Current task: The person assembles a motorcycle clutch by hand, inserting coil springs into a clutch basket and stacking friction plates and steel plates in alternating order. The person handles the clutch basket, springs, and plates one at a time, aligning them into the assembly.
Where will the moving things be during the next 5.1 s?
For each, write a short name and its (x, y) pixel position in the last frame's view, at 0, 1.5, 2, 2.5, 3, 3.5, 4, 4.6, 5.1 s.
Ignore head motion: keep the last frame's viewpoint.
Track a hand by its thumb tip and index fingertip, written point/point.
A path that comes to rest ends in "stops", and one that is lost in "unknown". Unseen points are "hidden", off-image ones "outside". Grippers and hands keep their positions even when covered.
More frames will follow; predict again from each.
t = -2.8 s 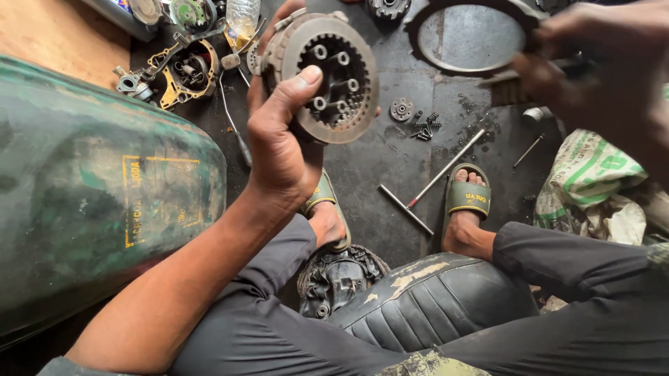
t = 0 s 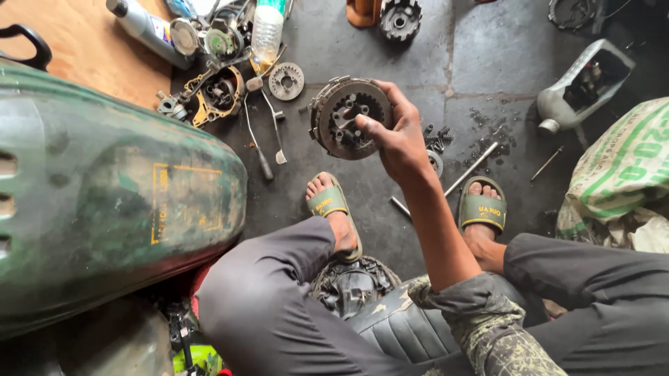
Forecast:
clutch hub with stacked plates: (350, 118) (371, 104) (375, 96) (369, 90) (373, 82) (401, 132) (403, 135) (377, 119) (375, 112)
toothed steel clutch plate: (353, 119) (373, 105) (377, 98) (372, 91) (377, 85) (406, 138) (415, 134) (403, 126) (386, 126)
right hand: (356, 119)/(361, 86) (377, 106)/(386, 79) (381, 101)/(390, 75) (376, 86)/(382, 61) (383, 75)/(374, 52) (430, 128)/(417, 86) (438, 119)/(435, 97) (439, 160)/(439, 153) (430, 171)/(416, 162)

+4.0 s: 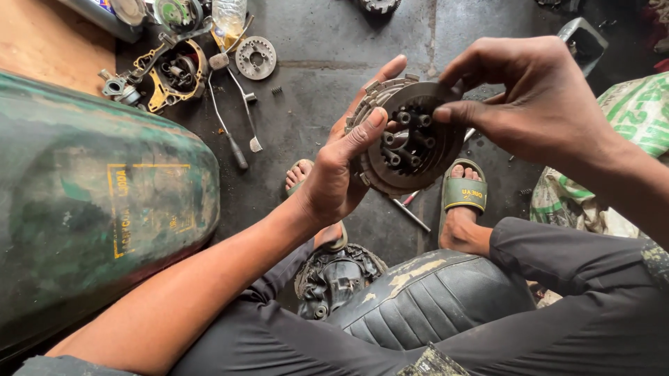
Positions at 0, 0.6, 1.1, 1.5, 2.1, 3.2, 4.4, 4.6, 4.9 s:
clutch hub with stacked plates: (406, 138) (374, 118) (376, 112) (378, 114) (379, 115) (369, 112) (370, 120) (375, 119) (369, 113)
toothed steel clutch plate: (416, 134) (410, 131) (388, 128) (388, 126) (386, 130) (412, 109) (469, 121) (476, 121) (466, 125)
left hand: (379, 112)/(398, 63) (341, 86)/(360, 49) (339, 85)/(362, 43) (331, 83)/(368, 43) (333, 85)/(368, 47) (324, 81)/(354, 46) (336, 92)/(361, 58) (346, 95)/(367, 57) (339, 86)/(357, 75)
right hand: (441, 117)/(439, 92) (452, 169)/(454, 163) (435, 176)/(421, 167) (442, 173)/(421, 162) (444, 177)/(419, 166) (467, 137)/(448, 126) (500, 69)/(487, 66) (484, 72)/(466, 70) (439, 115)/(440, 82)

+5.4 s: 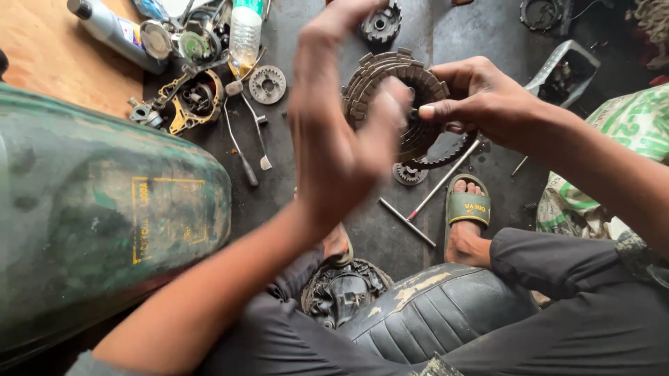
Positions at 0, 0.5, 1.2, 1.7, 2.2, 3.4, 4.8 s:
clutch hub with stacked plates: (395, 104) (393, 94) (403, 87) (404, 107) (417, 82) (391, 81) (357, 73)
toothed steel clutch plate: (439, 134) (436, 116) (456, 106) (461, 123) (462, 102) (439, 100) (472, 65)
tabbed clutch friction plate: (397, 111) (395, 98) (406, 91) (406, 112) (419, 84) (396, 83) (411, 89)
left hand: (397, 100)/(377, 66) (415, 144)/(406, 123) (393, 176)/(388, 159) (476, 152)/(484, 124) (425, 128)/(429, 88) (343, 63)/(384, 55) (327, 61)/(347, 54)
right hand: (425, 116)/(414, 106) (418, 98)/(419, 87) (428, 94)/(430, 85) (426, 113)/(428, 99) (449, 76)/(442, 60) (428, 58)/(435, 56) (450, 129)/(460, 102)

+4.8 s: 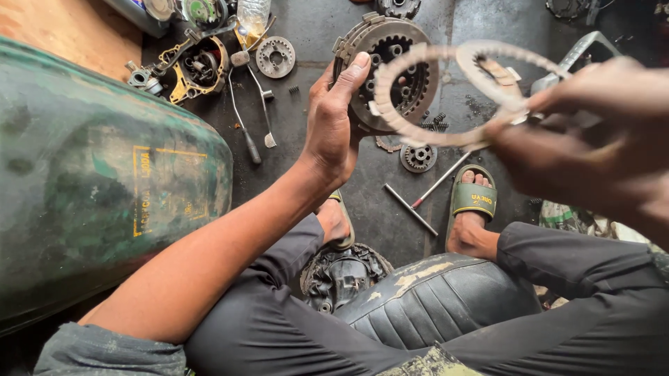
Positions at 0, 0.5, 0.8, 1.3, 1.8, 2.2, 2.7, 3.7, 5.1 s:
clutch hub with stacked plates: (387, 75) (401, 79) (400, 78) (400, 79) (399, 80) (403, 87) (398, 85) (394, 85) (404, 93)
toothed steel clutch plate: (512, 77) (492, 74) (493, 74) (491, 75) (505, 63) (497, 69) (489, 75) (503, 49) hidden
tabbed clutch friction plate: (444, 96) (419, 80) (420, 79) (418, 82) (412, 82) (427, 113) (441, 108) (505, 85) (461, 83)
toothed steel clutch plate: (392, 76) hidden hidden hidden hidden (407, 90) (402, 90) (397, 88) (409, 97)
left hand: (358, 60)/(377, 54) (359, 60)/(390, 53) (358, 60)/(388, 54) (357, 65)/(386, 56) (352, 64)/(385, 57) (366, 70)/(394, 66) (367, 71)/(391, 62) (362, 70)/(386, 59) (375, 78)/(396, 66)
right hand: (481, 141)/(496, 114) (447, 125)/(434, 130) (452, 125)/(433, 130) (447, 129)/(431, 130) (445, 150)/(462, 113) (463, 91)/(480, 75) (475, 88)/(487, 84) (494, 83)/(503, 74) (465, 86)/(452, 77)

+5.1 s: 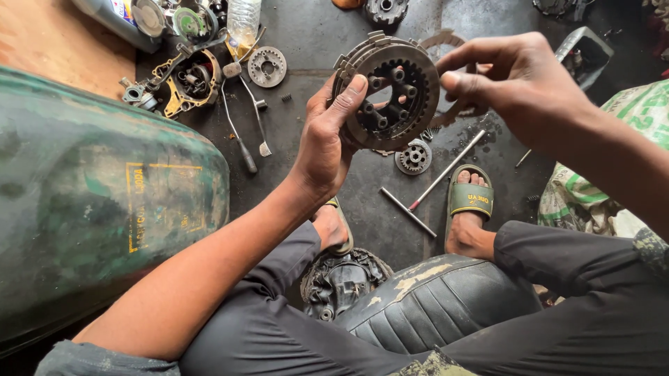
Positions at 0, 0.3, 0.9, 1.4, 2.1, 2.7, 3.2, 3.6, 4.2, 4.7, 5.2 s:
clutch hub with stacked plates: (387, 93) (392, 97) (399, 93) (392, 86) (385, 88) (378, 81) (373, 81) (377, 79) (379, 83) (373, 82) (373, 80)
toothed steel clutch plate: hidden hidden hidden hidden (502, 33) (459, 86) (453, 79) (497, 59) (458, 111) (460, 102) (461, 102)
tabbed clutch friction plate: (444, 79) (445, 84) (458, 74) (466, 64) (440, 90) (418, 112) (423, 92) (498, 25) (460, 91) (461, 79) (463, 78)
toothed steel clutch plate: (392, 96) (397, 100) (406, 93) (408, 84) (419, 79) (397, 86) (392, 84) (394, 83) (407, 92) (421, 77) (422, 76)
tabbed clutch friction plate: hidden hidden hidden hidden (387, 90) (380, 79) (374, 79) (377, 78) (382, 84) (376, 84) (376, 82)
left hand: (356, 79)/(378, 65) (364, 85)/(385, 72) (371, 90)/(390, 70) (346, 72)/(377, 55) (341, 69)/(375, 63) (333, 65)/(368, 55) (335, 69)/(358, 52) (335, 71)/(357, 49) (342, 77)/(360, 55) stops
right hand: (448, 83)/(436, 74) (435, 103)/(438, 88) (444, 91)/(455, 76) (457, 84)/(463, 74) (477, 92)/(486, 89) (420, 156)/(425, 137) (431, 134)/(439, 115) (526, 16)/(520, 23) (451, 104)/(458, 101) (463, 93)/(475, 93) (466, 90)/(477, 88)

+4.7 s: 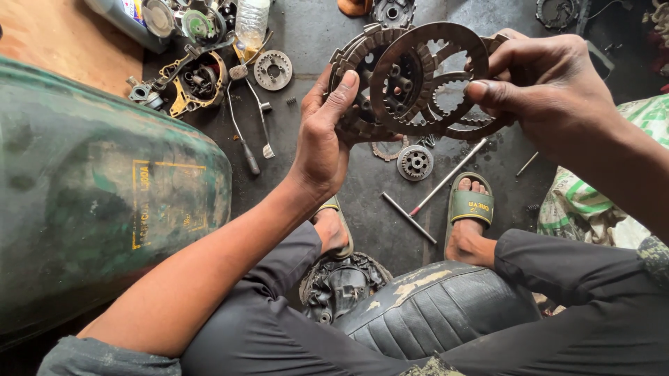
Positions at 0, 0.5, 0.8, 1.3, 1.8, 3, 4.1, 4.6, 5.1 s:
clutch hub with stacked plates: (382, 82) (382, 81) (376, 80) (390, 89) (402, 98) (404, 91) (392, 81) (383, 81) (381, 84)
toothed steel clutch plate: (468, 104) (470, 105) (485, 80) (468, 92) (463, 96) (474, 96) (454, 101) (463, 90) (474, 74)
tabbed clutch friction plate: (470, 81) (472, 80) (481, 68) hidden hidden hidden hidden hidden (482, 88)
toothed steel clutch plate: (430, 79) (431, 78) (476, 66) (467, 56) (459, 62) (482, 71) hidden hidden hidden
tabbed clutch friction plate: (385, 85) (385, 83) (379, 82) (393, 90) (409, 101) (417, 84) (406, 85) (450, 22) (446, 87)
left hand: (352, 74)/(375, 55) (351, 72)/(373, 53) (347, 71)/(369, 56) (357, 74)/(386, 56) (356, 76)/(395, 63) (358, 70)/(396, 65) (342, 67)/(373, 61) (341, 63)/(375, 62) (357, 74)/(376, 56)
right hand: (472, 95)/(484, 96) (475, 93)/(486, 92) (509, 56)/(509, 58) (456, 81)/(477, 33) (447, 90)/(467, 45) (476, 64)/(490, 43) (455, 81)/(450, 94) (483, 60)/(483, 57) (421, 146)/(425, 127)

